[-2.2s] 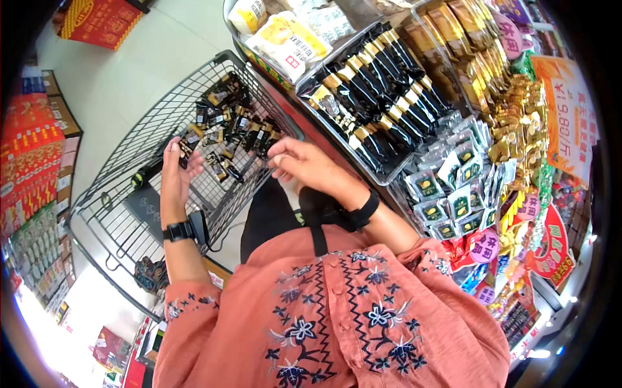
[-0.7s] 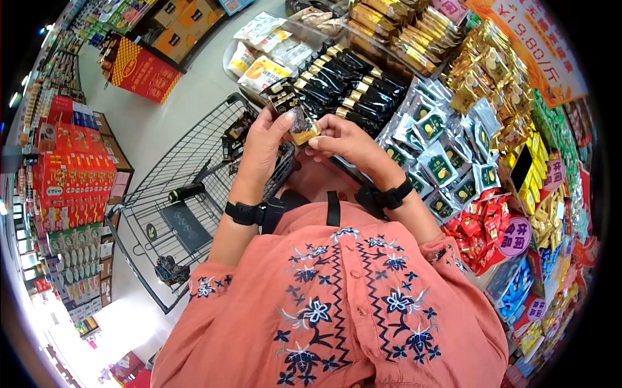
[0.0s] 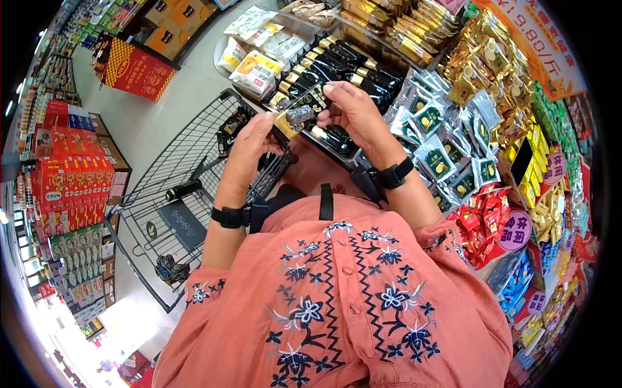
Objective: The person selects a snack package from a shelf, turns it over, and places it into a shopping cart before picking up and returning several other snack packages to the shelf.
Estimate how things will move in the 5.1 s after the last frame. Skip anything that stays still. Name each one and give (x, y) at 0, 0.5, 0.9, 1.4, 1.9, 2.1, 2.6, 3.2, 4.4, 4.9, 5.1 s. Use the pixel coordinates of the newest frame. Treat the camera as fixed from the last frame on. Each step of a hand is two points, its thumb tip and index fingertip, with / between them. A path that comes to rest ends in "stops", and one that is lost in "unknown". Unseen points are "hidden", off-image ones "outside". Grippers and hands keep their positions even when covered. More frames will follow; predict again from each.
black and gold snack packet: (301, 112) (320, 139) (351, 112) stops
black and gold snack packet: hidden hidden hidden hidden hidden hidden hidden hidden (228, 144) (237, 135) (246, 124)
left hand: (268, 116)/(283, 117) (303, 146)/(305, 130) (325, 121)/(333, 108) (331, 121)/(339, 107) (331, 120)/(337, 108) (329, 119)/(335, 107) (219, 131)/(214, 128) (228, 167)/(227, 171) (217, 151)/(225, 152) (221, 143)/(217, 117) (237, 134)/(240, 121)
right hand: (328, 87)/(323, 89) (345, 145)/(345, 128) (379, 129)/(378, 118) (355, 133)/(352, 124) (337, 139)/(338, 130) (338, 138)/(337, 130) (307, 134)/(304, 131) (248, 154)/(250, 153) (234, 123)/(240, 125) (244, 123)/(234, 131) (248, 124)/(241, 144)

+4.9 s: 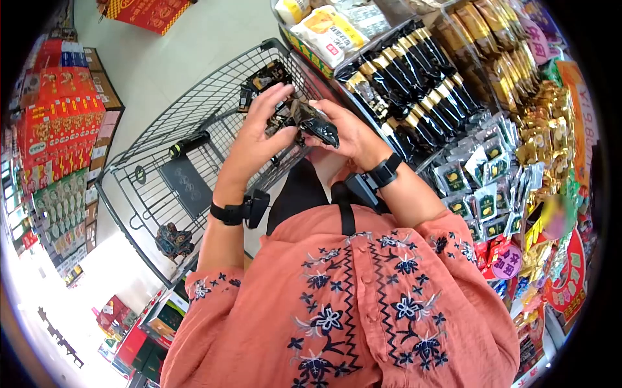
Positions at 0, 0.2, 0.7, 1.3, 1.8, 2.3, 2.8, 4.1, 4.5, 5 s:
black and gold snack packet: (309, 120) (324, 109) (353, 119) (410, 135) (419, 146) (417, 138) (418, 138) (421, 128) stops
left hand: (292, 130)/(290, 92) (319, 125)/(321, 105) (361, 121)/(358, 121) (398, 147)/(407, 126) (408, 146)/(425, 139) (397, 133)/(414, 120) (401, 133)/(417, 124) (392, 142)/(405, 123) (395, 141)/(406, 124) (394, 134)/(405, 116)
right hand: (315, 102)/(298, 108) (325, 108)/(308, 130) (393, 121)/(370, 131) (408, 184)/(397, 174) (413, 176)/(411, 160) (416, 165)/(415, 151) (411, 165)/(413, 146) (427, 148)/(429, 126) (432, 142)/(434, 119) (405, 151)/(400, 133)

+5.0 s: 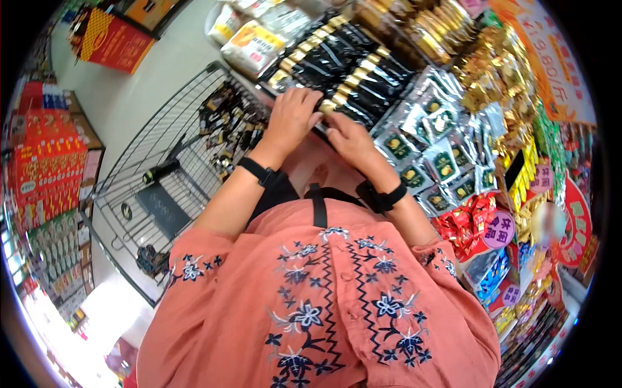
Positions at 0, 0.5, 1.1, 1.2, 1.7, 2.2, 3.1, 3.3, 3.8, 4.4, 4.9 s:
black and gold snack packet: hidden hidden (247, 126) (250, 127) (229, 111) (250, 111) (219, 128) (221, 127) (260, 113) (330, 118) (331, 118)
left hand: (317, 114)/(321, 94) (201, 133)/(197, 132) (251, 129)/(245, 122) (254, 129)/(247, 123) (230, 111)/(228, 114) (230, 92)/(236, 84) (189, 115)/(203, 105) (191, 112)/(206, 102) (234, 94)/(244, 96) (293, 88)/(304, 100) (304, 105)/(300, 104)
right hand: (332, 129)/(327, 113) (315, 130)/(312, 116) (253, 136)/(251, 132) (256, 138)/(254, 134) (258, 130)/(257, 127) (274, 97)/(280, 83) (326, 50)/(322, 47) (323, 52)/(319, 49) (320, 76)/(313, 73) (346, 126)/(335, 122) (341, 131)/(338, 120)

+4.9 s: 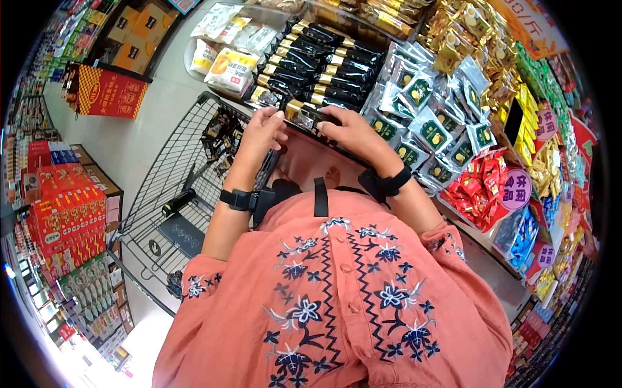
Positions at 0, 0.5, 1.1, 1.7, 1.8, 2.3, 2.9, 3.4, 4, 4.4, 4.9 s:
black and gold snack packet: (309, 117) (312, 117) (312, 118) (317, 121) (317, 122) (317, 124) (318, 124) (321, 124) (314, 122) hidden hidden
black and gold snack packet: (267, 98) (267, 98) (267, 98) (267, 98) (267, 98) (267, 98) (267, 98) (273, 101) (267, 96) (260, 110) (291, 113)
left hand: (281, 112)/(280, 112) (291, 117)/(282, 110) (297, 115)/(289, 106) (299, 114)/(293, 112) (298, 116)/(292, 113) (297, 117)/(293, 108) (256, 98)/(242, 90) (249, 92)/(239, 94) (229, 85)/(230, 88) (227, 95)/(234, 97) (288, 74)/(289, 50)
right hand: (320, 127)/(317, 118) (324, 130)/(326, 118) (328, 131)/(329, 122) (334, 130)/(331, 121) (335, 131)/(332, 123) (334, 132)/(332, 127) (330, 133)/(328, 123) (333, 135)/(334, 127) (319, 117)/(320, 106) (262, 125)/(269, 110) (292, 125)/(299, 111)

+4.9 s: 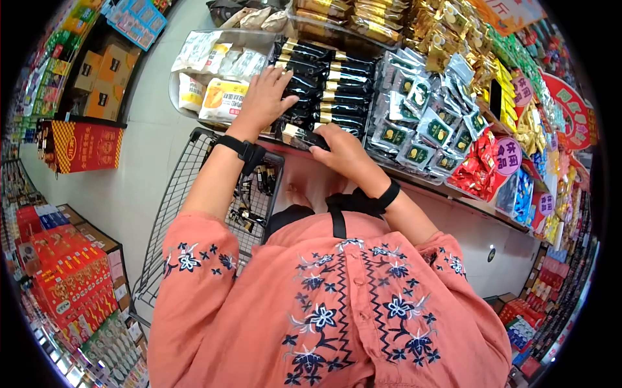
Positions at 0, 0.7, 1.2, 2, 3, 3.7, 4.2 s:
black and gold snack packet: (305, 137) (321, 136) (320, 133) (315, 129) (268, 125) (278, 125) (284, 126)
left hand: (294, 97)/(289, 73) (298, 99)/(297, 75) (295, 104)/(293, 81) (299, 92)/(293, 73) (257, 133)/(254, 113) (261, 130)/(261, 114) (264, 119)/(261, 109)
right hand: (313, 150)/(315, 135) (326, 149)/(326, 133) (326, 146)/(327, 130) (325, 142)/(326, 126) (281, 135)/(279, 120) (301, 131)/(300, 124) (310, 122)/(306, 116)

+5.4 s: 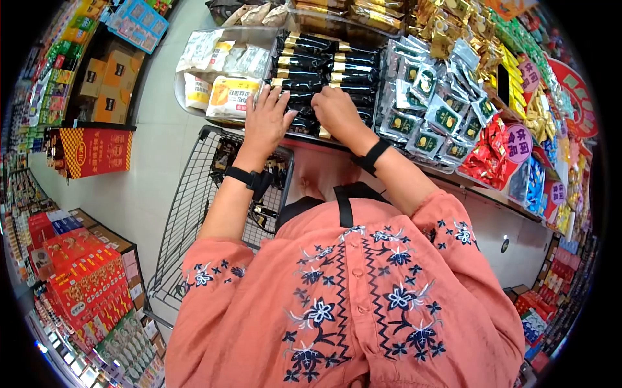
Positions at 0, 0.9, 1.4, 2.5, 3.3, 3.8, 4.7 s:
left hand: (294, 112)/(287, 92) (308, 121)/(302, 98) (279, 144)/(274, 131) (293, 140)/(285, 126) (298, 135)/(293, 123) (283, 143)/(278, 133) (267, 151)/(261, 144)
right hand: (318, 104)/(315, 103) (348, 134)/(345, 122) (355, 130)/(352, 119) (348, 100)/(336, 88) (342, 123)/(327, 113) (304, 110)/(287, 99) (307, 66)/(301, 62)

